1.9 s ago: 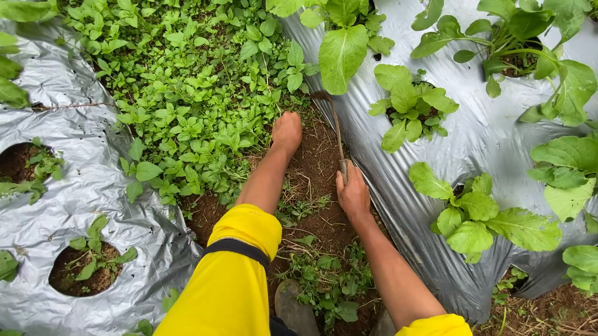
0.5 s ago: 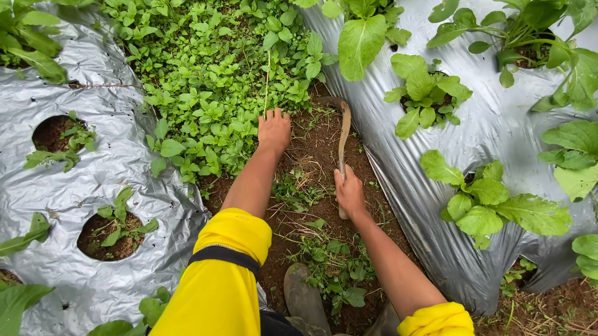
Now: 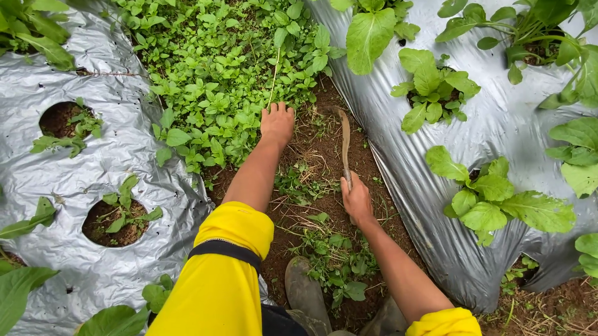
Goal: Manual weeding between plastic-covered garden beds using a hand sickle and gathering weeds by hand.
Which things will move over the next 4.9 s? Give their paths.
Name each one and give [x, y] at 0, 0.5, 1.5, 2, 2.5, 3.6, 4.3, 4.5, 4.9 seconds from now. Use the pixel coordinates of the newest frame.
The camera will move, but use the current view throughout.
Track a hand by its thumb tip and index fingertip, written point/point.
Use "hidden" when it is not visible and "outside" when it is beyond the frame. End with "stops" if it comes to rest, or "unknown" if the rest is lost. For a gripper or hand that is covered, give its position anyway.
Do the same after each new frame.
curved hand sickle with wooden handle: [345, 157] [358, 168] [342, 157] [340, 144] [332, 133] [311, 142] [312, 143] [307, 152] [307, 158]
left hand: [285, 125]/[287, 117] [283, 127]/[287, 118] [281, 137]/[278, 120] [281, 143]/[271, 127] [285, 143]/[269, 131] [284, 146]/[268, 133] [282, 145]/[271, 145] [279, 144]/[268, 146] [275, 147]/[265, 150]
right hand: [341, 180]/[345, 176] [352, 191]/[359, 183] [334, 186]/[343, 171] [334, 173]/[339, 164] [324, 158]/[328, 152] [307, 166]/[311, 154] [308, 167]/[313, 155] [303, 179]/[309, 166] [306, 183]/[310, 171]

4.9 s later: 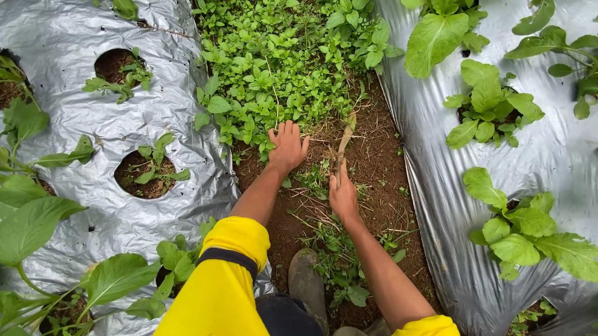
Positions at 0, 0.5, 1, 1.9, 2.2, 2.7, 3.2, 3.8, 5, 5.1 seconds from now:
curved hand sickle with wooden handle: [340, 154] [339, 159] [336, 163] [330, 170] [334, 181] [364, 133] [368, 159] [400, 78] [353, 151] [361, 126]
left hand: [309, 137]/[298, 137] [301, 135]/[304, 112] [307, 134]/[304, 117] [324, 126]/[321, 110] [332, 127]/[324, 124] [322, 139]/[316, 136] [319, 140]/[313, 137] [323, 145]/[315, 142] [323, 146]/[310, 139] [323, 146]/[307, 144]
right hand: [334, 178]/[339, 168] [334, 186]/[338, 176] [329, 184]/[338, 168] [326, 206]/[334, 185] [331, 222]/[337, 204] [356, 163]/[367, 145] [358, 191]/[370, 172] [417, 112]/[436, 108] [358, 168]/[364, 177] [362, 143]/[366, 153]

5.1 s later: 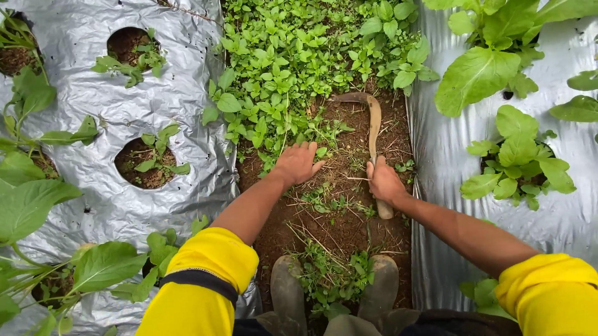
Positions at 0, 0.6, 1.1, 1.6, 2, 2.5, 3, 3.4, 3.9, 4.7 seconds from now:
curved hand sickle with wooden handle: [373, 145] [367, 170] [367, 162] [374, 157] [354, 163] [336, 174] [338, 154] [331, 170] [339, 145] [328, 172]
left hand: [327, 162]/[312, 155] [318, 161]/[307, 144] [318, 163]/[317, 139] [311, 168]/[298, 161] [306, 169]/[287, 179] [294, 167]/[283, 147] [293, 165]/[279, 146] [291, 165]/[276, 143] stops
right hand: [369, 164]/[372, 173] [367, 189]/[370, 197] [362, 183]/[369, 190] [370, 178]/[376, 187] [351, 182]/[354, 189] [337, 193]/[341, 199] [340, 176]/[344, 178] [330, 190]/[337, 190] [337, 163]/[338, 168] [333, 193]/[337, 197]

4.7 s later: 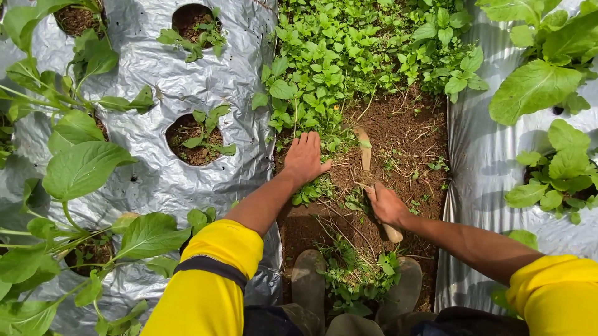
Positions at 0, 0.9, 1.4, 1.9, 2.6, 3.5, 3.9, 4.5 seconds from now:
curved hand sickle with wooden handle: [365, 174] [367, 160] [374, 145] [373, 135] [357, 158] [363, 180] [365, 187] [378, 180]
clump of small leafy weeds: [333, 130] [333, 130] [333, 130] [333, 130] [333, 130] [325, 148] [328, 148] [332, 154]
left hand: [332, 162]/[314, 139] [332, 157]/[310, 146] [332, 158]/[310, 146] [326, 157]/[306, 145] [324, 160]/[304, 139] [316, 148]/[314, 121] [320, 151]/[317, 139] [331, 171]/[324, 162]
right hand: [369, 195]/[372, 199] [368, 175]/[371, 185] [367, 159]/[369, 170] [367, 147]/[367, 157] [361, 175]/[364, 182] [370, 201]/[376, 207] [370, 204]/[376, 210] [384, 201]/[386, 208]

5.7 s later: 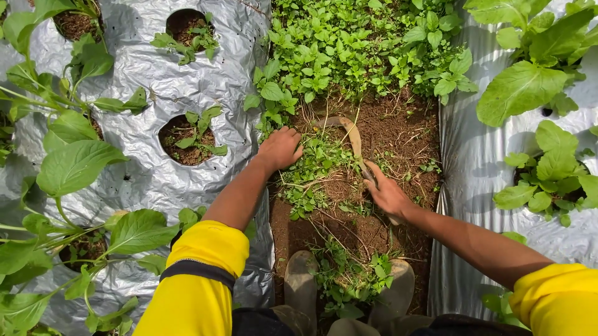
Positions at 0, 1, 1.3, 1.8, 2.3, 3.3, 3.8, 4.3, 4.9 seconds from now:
curved hand sickle with wooden handle: [360, 161] [349, 126] [347, 136] [335, 135] [337, 130] [324, 108] [314, 128] [324, 138] [326, 149]
left hand: [304, 146]/[297, 142] [315, 182]/[301, 166] [320, 202]/[298, 170] [314, 199]/[302, 177] [308, 200]/[301, 175] [305, 208]/[301, 172] [300, 210]/[301, 176] stops
right hand: [369, 185]/[367, 167] [348, 157]/[352, 129] [347, 170]/[349, 148] [342, 166]/[341, 146] [346, 158]/[345, 138] [329, 133]/[328, 117] [320, 149]/[317, 134] [334, 163]/[333, 146] [341, 175]/[339, 158]

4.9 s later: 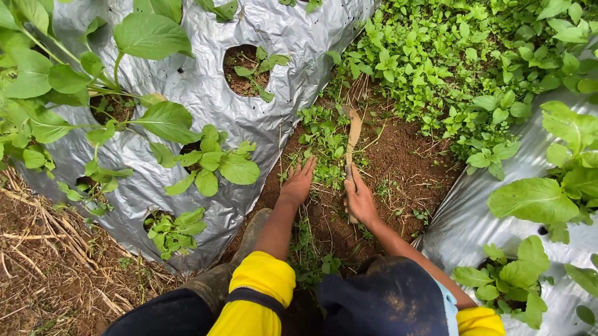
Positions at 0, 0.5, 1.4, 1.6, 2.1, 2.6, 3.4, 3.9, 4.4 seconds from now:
curved hand sickle with wooden handle: [349, 154] [347, 157] [377, 137] [353, 138] [367, 128] [347, 140] [351, 151] [375, 120] [354, 139]
right hand: [348, 182]/[355, 168] [347, 188]/[350, 173] [366, 168]/[378, 150] [348, 168]/[355, 150] [360, 149]/[369, 135] [347, 163]/[352, 150] [349, 186]/[354, 164] [365, 152]/[375, 135] [349, 171]/[356, 155]

